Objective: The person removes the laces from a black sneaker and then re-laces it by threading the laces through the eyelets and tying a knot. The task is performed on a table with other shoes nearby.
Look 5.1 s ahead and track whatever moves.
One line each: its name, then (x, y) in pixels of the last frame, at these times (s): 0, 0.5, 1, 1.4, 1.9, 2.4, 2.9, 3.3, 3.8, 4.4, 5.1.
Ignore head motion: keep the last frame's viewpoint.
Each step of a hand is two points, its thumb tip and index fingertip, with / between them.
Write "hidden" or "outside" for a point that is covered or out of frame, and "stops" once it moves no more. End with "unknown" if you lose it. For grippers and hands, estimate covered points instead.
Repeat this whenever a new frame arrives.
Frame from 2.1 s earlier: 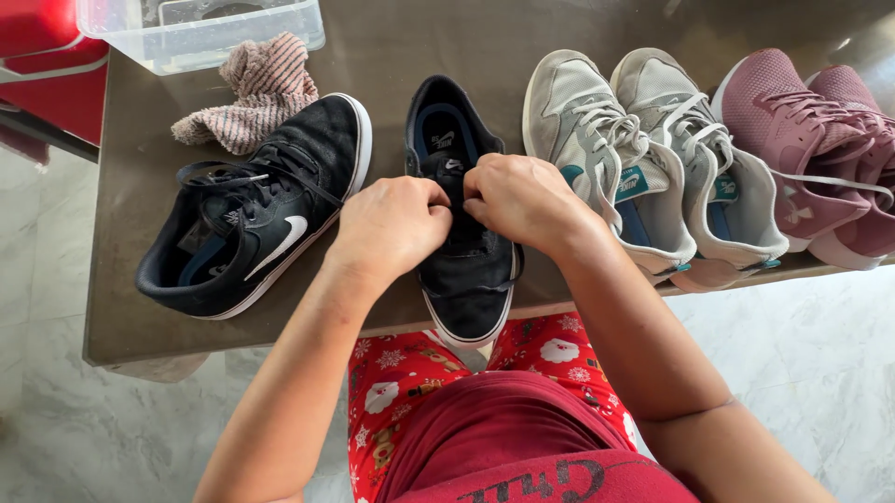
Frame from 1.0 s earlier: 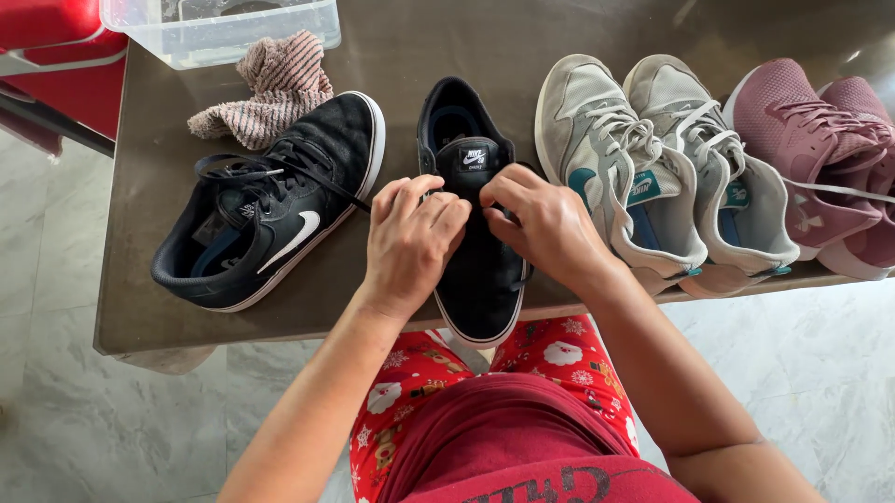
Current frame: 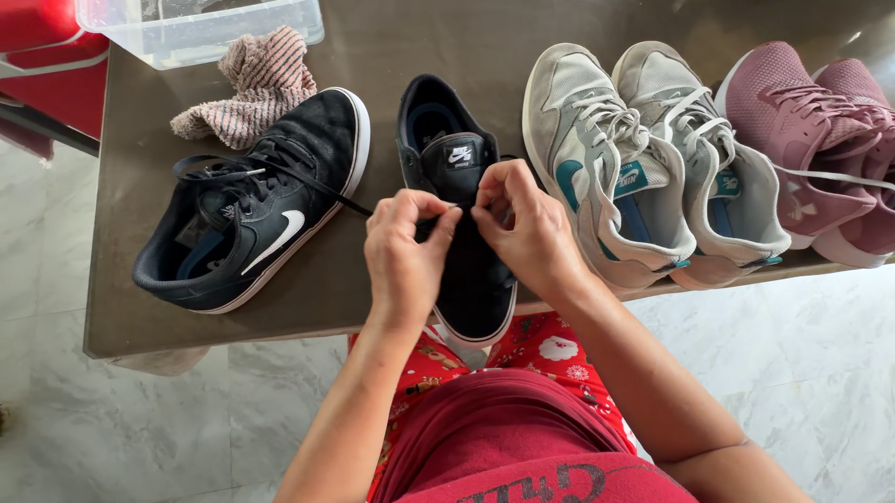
black shoelace: (466, 214) (459, 222) (465, 230) (450, 223) (448, 239) (478, 252) (512, 232) (502, 250) (462, 250) (446, 247) (463, 224)
left hand: (455, 214)/(443, 213) (449, 229)/(439, 226) (448, 212)/(439, 208) (413, 227)/(400, 214) (437, 258)/(420, 257) (454, 251)/(462, 226) (483, 250)/(485, 249) (473, 263)/(468, 228) (406, 255)/(405, 257) (342, 270)/(336, 268) (449, 199)/(446, 195)
right hand: (475, 215)/(491, 192) (474, 218)/(483, 195) (507, 177)/(497, 160) (510, 179)/(489, 177) (467, 288)/(467, 263) (511, 321)/(514, 304) (532, 235)/(536, 229) (540, 257)/(549, 259) (516, 231)/(502, 220) (549, 234)/(540, 225) (458, 177)/(433, 143)

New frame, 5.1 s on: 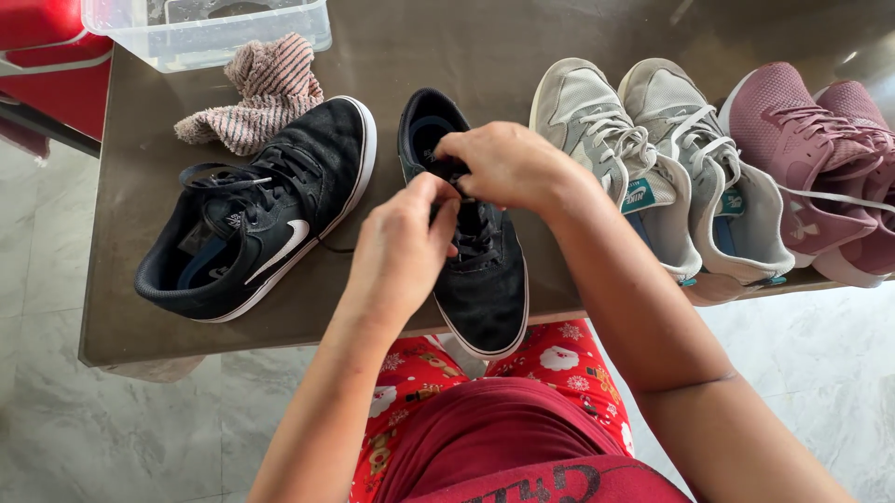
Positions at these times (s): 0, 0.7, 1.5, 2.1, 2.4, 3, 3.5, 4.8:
left hand: (456, 206)/(453, 201) (452, 221)/(445, 218) (462, 221)/(456, 219) (457, 224)/(449, 224) (461, 222)/(454, 221) (454, 227)/(452, 219) (453, 227)/(449, 219) (419, 248)/(418, 233)
right hand: (464, 182)/(440, 148) (454, 162)/(462, 156) (455, 164)/(463, 157) (483, 224)/(484, 216) (482, 228)/(485, 216) (478, 223)/(480, 216) (479, 215)/(484, 211) (508, 205)/(512, 186)

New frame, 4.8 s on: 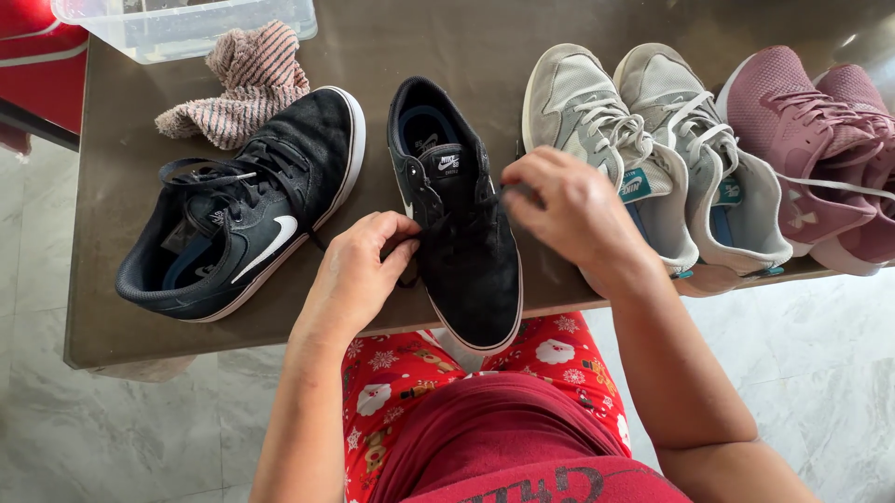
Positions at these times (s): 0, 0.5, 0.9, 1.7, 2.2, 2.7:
black shoelace: (459, 226) (469, 213) (458, 220) (462, 213) (466, 210) (470, 205)
left hand: (413, 244)/(412, 228) (401, 227)/(403, 215) (403, 227)/(403, 215) (404, 218)/(400, 207) (417, 207)/(407, 209) (429, 186)/(420, 188)
right hand: (502, 200)/(505, 181) (642, 125)/(638, 109) (497, 197)/(504, 189) (518, 182)/(516, 164) (509, 190)/(517, 181) (513, 206)/(515, 193)

